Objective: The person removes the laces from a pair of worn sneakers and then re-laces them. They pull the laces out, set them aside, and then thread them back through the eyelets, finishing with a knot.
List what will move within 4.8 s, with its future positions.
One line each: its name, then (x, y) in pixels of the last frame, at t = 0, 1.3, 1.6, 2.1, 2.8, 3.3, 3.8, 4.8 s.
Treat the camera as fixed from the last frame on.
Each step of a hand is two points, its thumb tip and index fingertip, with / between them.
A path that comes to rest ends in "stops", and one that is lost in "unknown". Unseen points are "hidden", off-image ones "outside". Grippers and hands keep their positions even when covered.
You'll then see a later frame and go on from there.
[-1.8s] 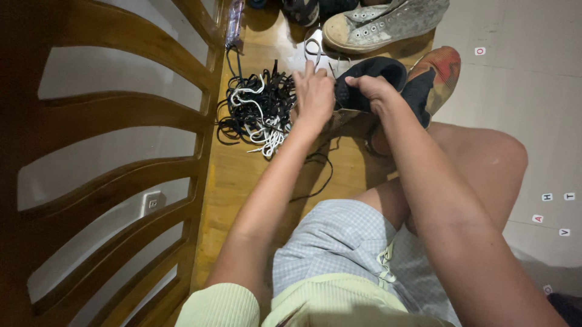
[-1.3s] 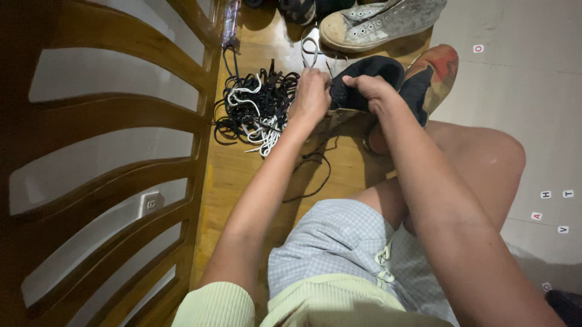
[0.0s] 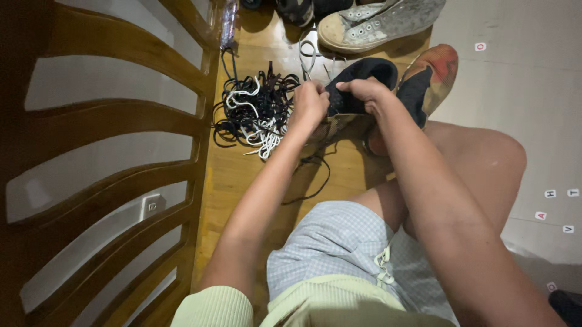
black shoelace: (318, 162) (322, 167) (315, 158) (322, 163) (331, 145) (349, 122) (345, 157) (347, 107)
left hand: (326, 94)/(322, 92) (341, 72)/(334, 66) (325, 107)/(327, 104) (338, 74)/(326, 71) (346, 94)/(337, 98) (347, 146)/(347, 142) (352, 91)/(348, 91) (356, 112)/(352, 125)
right hand: (339, 85)/(353, 88) (343, 84)/(348, 85) (343, 82)/(349, 83) (347, 72)/(345, 73) (350, 68)/(344, 72) (351, 70)/(343, 76) (348, 68)/(341, 77) (349, 61)/(353, 67)

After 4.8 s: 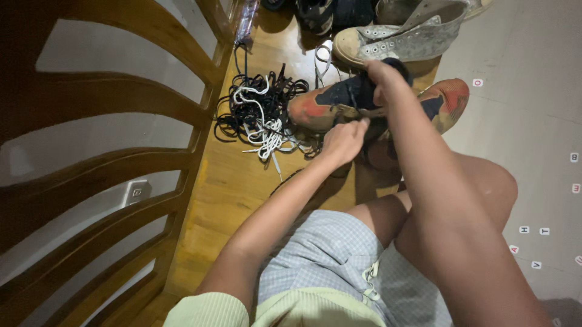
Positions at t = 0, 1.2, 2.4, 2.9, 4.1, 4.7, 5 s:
black shoelace: (356, 113) (323, 112) (328, 147) (337, 163) (325, 146) (327, 158) (330, 163)
left hand: (365, 119)/(358, 132) (288, 65)/(292, 54) (315, 72)/(323, 67) (361, 73)/(366, 77) (278, 77)/(280, 69) (336, 138)/(324, 130) (348, 111)/(341, 104)
right hand: (361, 68)/(363, 74) (354, 97)/(370, 98) (368, 75)/(357, 78) (357, 84)/(366, 90) (357, 84)/(361, 91) (361, 81)/(359, 86) (360, 84)/(357, 88)

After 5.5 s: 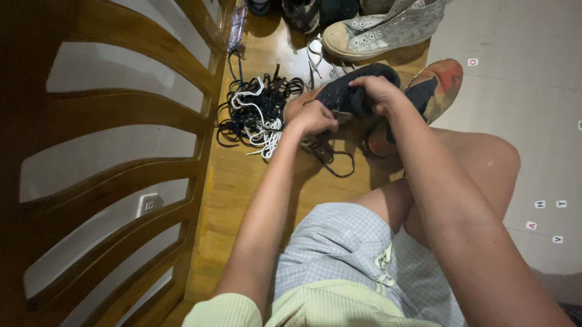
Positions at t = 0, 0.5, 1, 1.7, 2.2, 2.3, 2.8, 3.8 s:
black shoelace: (326, 149) (323, 150) (324, 138) (329, 137) (326, 136) (328, 138) (331, 134) (325, 133)
left hand: (337, 127)/(332, 126) (332, 96)/(333, 105) (328, 115)/(326, 119) (343, 104)/(328, 98) (328, 96)/(329, 99) (343, 106)/(344, 112) (326, 104)/(319, 95) (324, 95)/(321, 107)

